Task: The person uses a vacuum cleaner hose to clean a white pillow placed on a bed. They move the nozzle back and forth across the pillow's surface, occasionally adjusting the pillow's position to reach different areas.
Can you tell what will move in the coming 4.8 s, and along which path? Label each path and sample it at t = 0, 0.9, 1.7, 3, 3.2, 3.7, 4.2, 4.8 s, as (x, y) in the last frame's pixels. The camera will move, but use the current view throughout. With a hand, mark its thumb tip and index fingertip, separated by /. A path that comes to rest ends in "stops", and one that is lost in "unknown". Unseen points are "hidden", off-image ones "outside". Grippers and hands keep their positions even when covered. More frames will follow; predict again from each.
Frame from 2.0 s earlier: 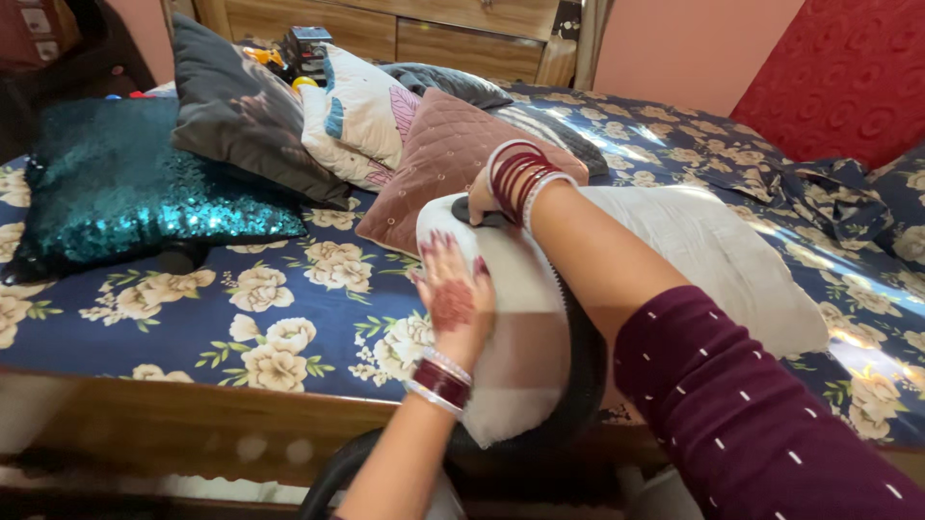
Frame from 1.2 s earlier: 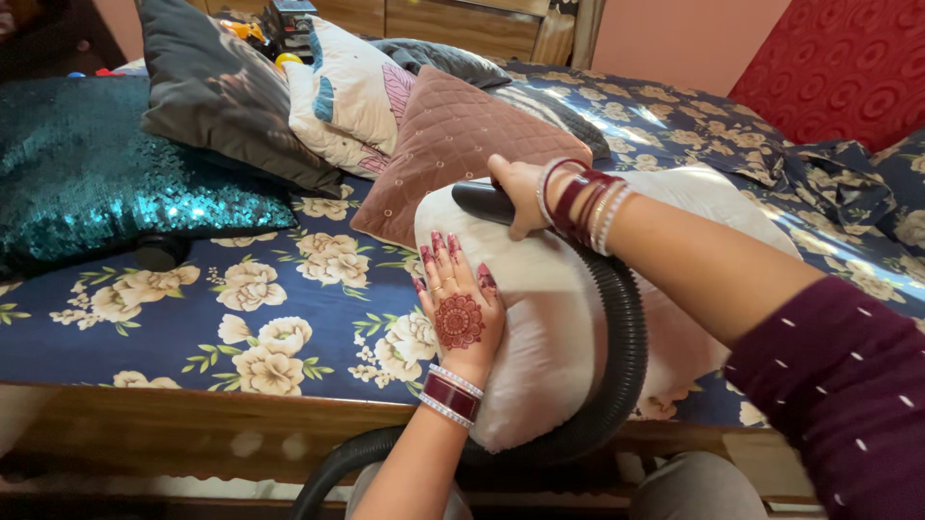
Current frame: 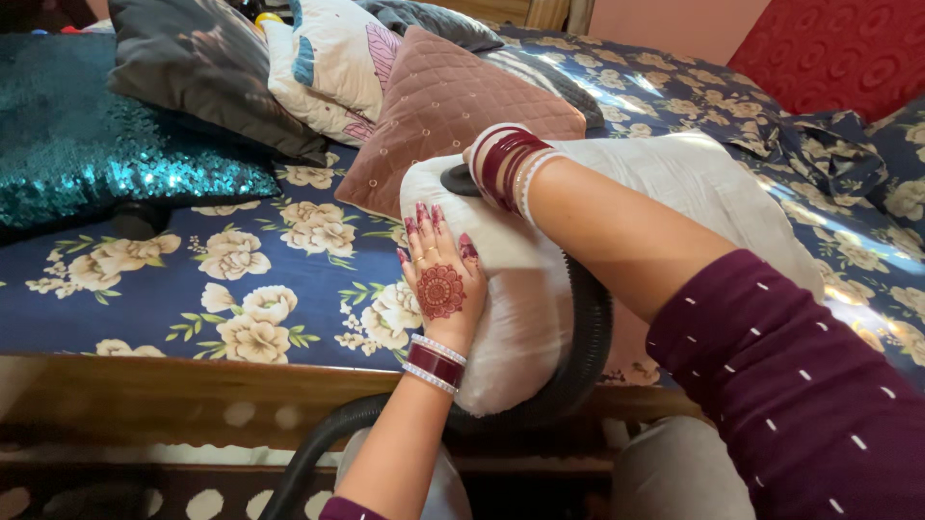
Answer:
black vacuum hose with nozzle: (590, 335) (620, 351) (631, 375) (662, 458) (674, 406) (591, 343) (578, 339) (575, 338)
white rectangular pillow: (549, 267) hidden (616, 218) (598, 238) (574, 291) (562, 267) (547, 257) (544, 256)
right hand: (502, 200)/(489, 179) (528, 233)/(501, 201) (517, 236)/(509, 219) (568, 329)/(537, 296) (590, 275)/(550, 239) (521, 188)/(507, 165) (488, 178)/(485, 162) (477, 176)/(480, 169)

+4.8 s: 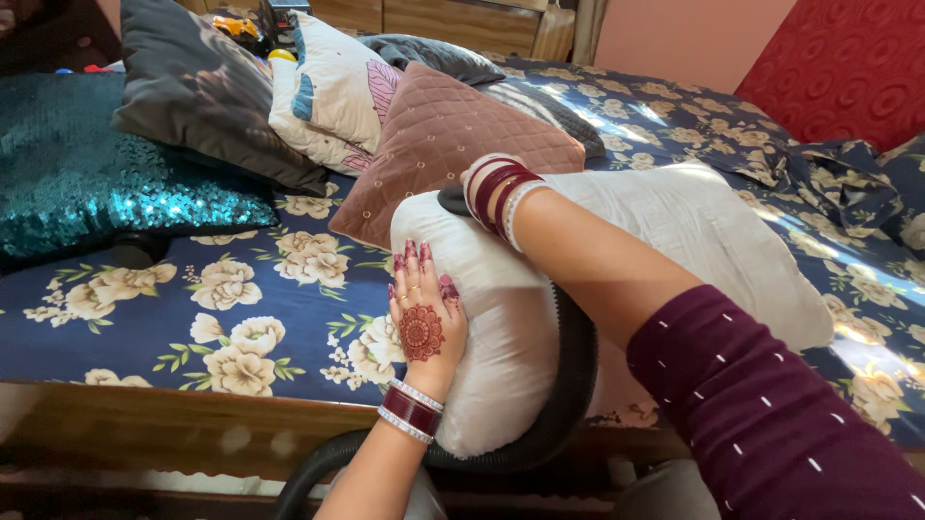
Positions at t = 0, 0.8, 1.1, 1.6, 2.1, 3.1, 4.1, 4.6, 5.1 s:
black vacuum hose with nozzle: (577, 368) (598, 381) (607, 390) (620, 409) (635, 433) (662, 479) (649, 391) (637, 381) (627, 371)
white rectangular pillow: (542, 286) (567, 315) (586, 291) (617, 251) (613, 251) (589, 268) (572, 296) (572, 295) (572, 288)
right hand: (478, 205)/(482, 198) (503, 230)/(498, 219) (509, 241)/(502, 227) (518, 254)/(514, 245) (544, 292)/(528, 270) (582, 344)/(551, 304) (584, 249)/(579, 234) (570, 243)/(559, 225) (559, 232)/(544, 206)

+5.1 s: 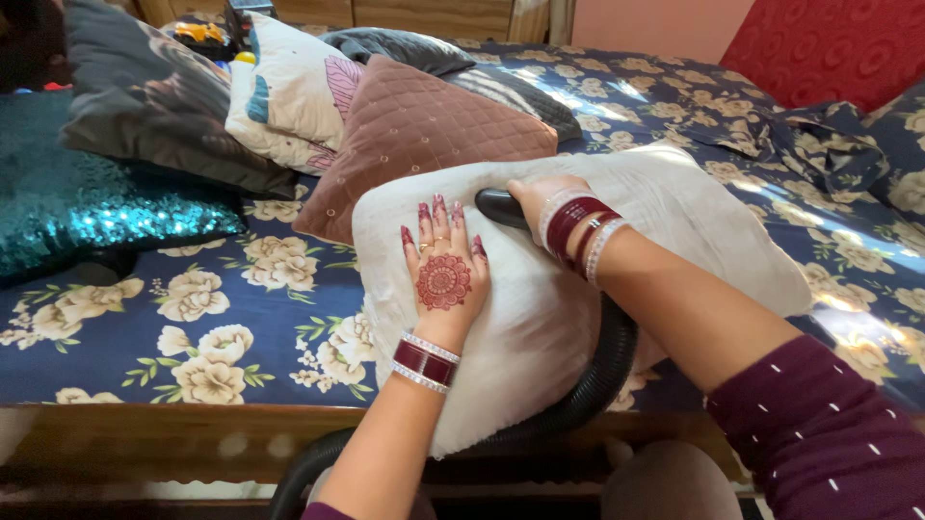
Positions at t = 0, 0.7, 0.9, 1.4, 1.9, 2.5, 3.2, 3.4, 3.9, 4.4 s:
black vacuum hose with nozzle: (613, 358) (580, 359) (570, 361) (574, 359) (591, 358) (611, 377) (635, 412) (637, 415) (643, 426) (646, 434)
white rectangular pillow: (549, 277) (538, 273) (533, 269) (536, 276) (549, 285) (547, 297) (537, 296) (538, 298) (539, 306) (550, 240)
right hand: (535, 220)/(518, 193) (494, 194)/(488, 175) (484, 189)/(479, 172) (494, 207)/(485, 182) (514, 227)/(505, 206) (521, 239)/(515, 224) (550, 277)/(533, 253) (553, 282)/(535, 258) (564, 295)/(542, 267) (571, 308)/(547, 276)

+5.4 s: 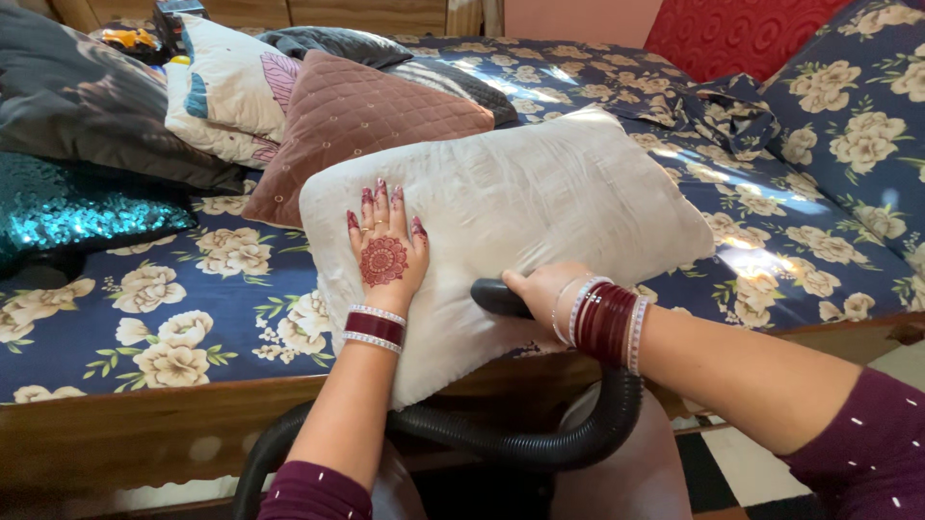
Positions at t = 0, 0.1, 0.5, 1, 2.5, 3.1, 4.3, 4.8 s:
black vacuum hose with nozzle: (613, 419) (621, 419) (589, 307) (551, 307) (590, 334) (615, 371) (575, 359) (566, 345)
white rectangular pillow: (494, 234) (495, 232) (483, 246) (479, 244) (481, 251) (485, 240) (484, 195) (472, 265)
right hand: (552, 337)/(518, 287) (556, 340)/(519, 288) (551, 217)/(523, 164) (506, 194)/(486, 165) (545, 250)/(522, 216) (573, 286)/(543, 241) (476, 259)/(452, 213) (483, 243)/(452, 221)

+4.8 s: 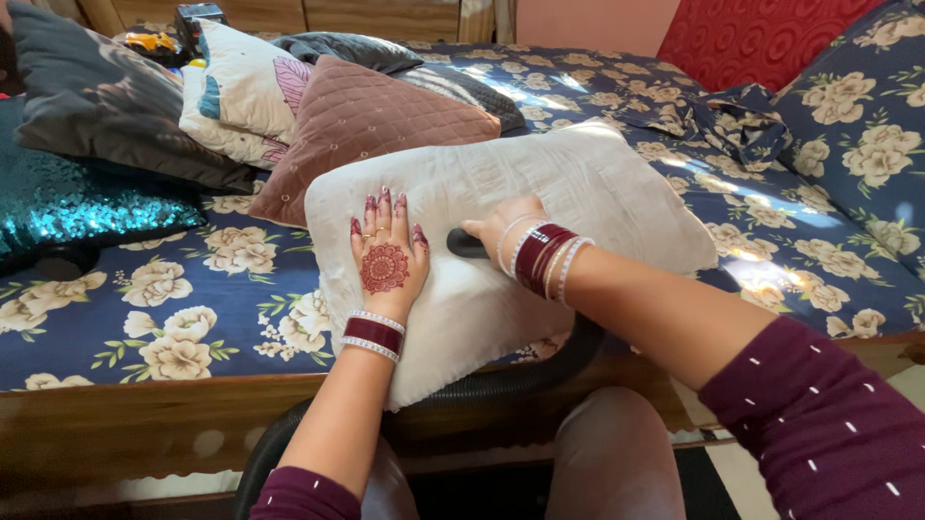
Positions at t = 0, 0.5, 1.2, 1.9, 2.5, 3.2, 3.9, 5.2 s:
black vacuum hose with nozzle: (577, 351) (609, 342) (611, 325) (620, 305) (636, 311) (608, 314) (579, 326) (599, 320)
white rectangular pillow: (484, 267) (491, 248) (489, 249) (488, 250) (487, 251) (480, 252) (478, 255) (470, 250)
right hand: (496, 246)/(466, 223) (558, 252)/(541, 211) (597, 232)/(585, 199) (628, 208)/(627, 186) (645, 214)/(660, 198) (515, 208)/(485, 167) (481, 225)/(449, 183) (550, 212)/(526, 176)

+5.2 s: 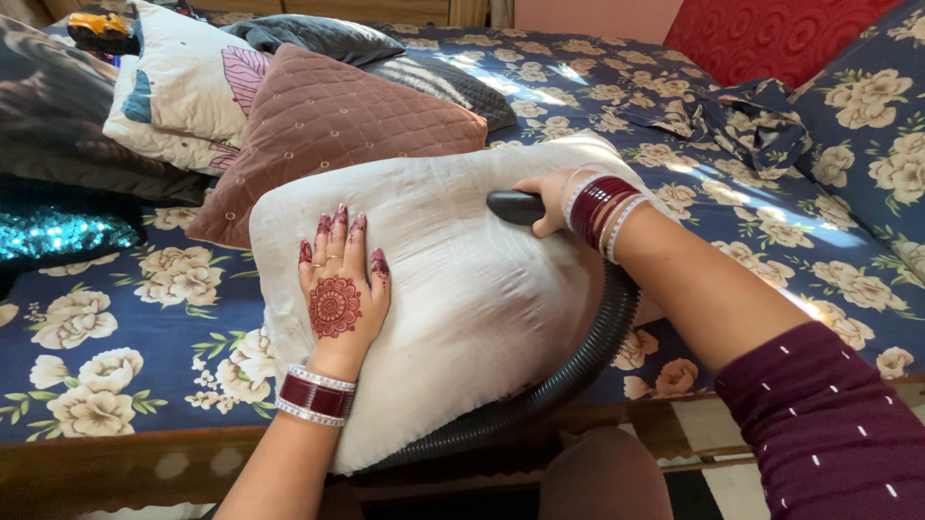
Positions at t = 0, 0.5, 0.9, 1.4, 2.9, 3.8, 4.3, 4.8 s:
black vacuum hose with nozzle: (593, 357) (595, 337) (598, 337) (603, 338) (616, 344) (578, 356) (564, 358) (564, 354)
white rectangular pillow: (445, 282) (449, 282) hidden hidden (450, 258) (443, 285) (436, 292) (436, 294)
right hand: (539, 233)/(513, 190) (569, 223)/(554, 183) (591, 210)/(581, 175) (607, 205)/(603, 175) (624, 193)/(636, 159) (484, 194)/(440, 138) (425, 198)/(409, 180) (436, 183)/(428, 169)

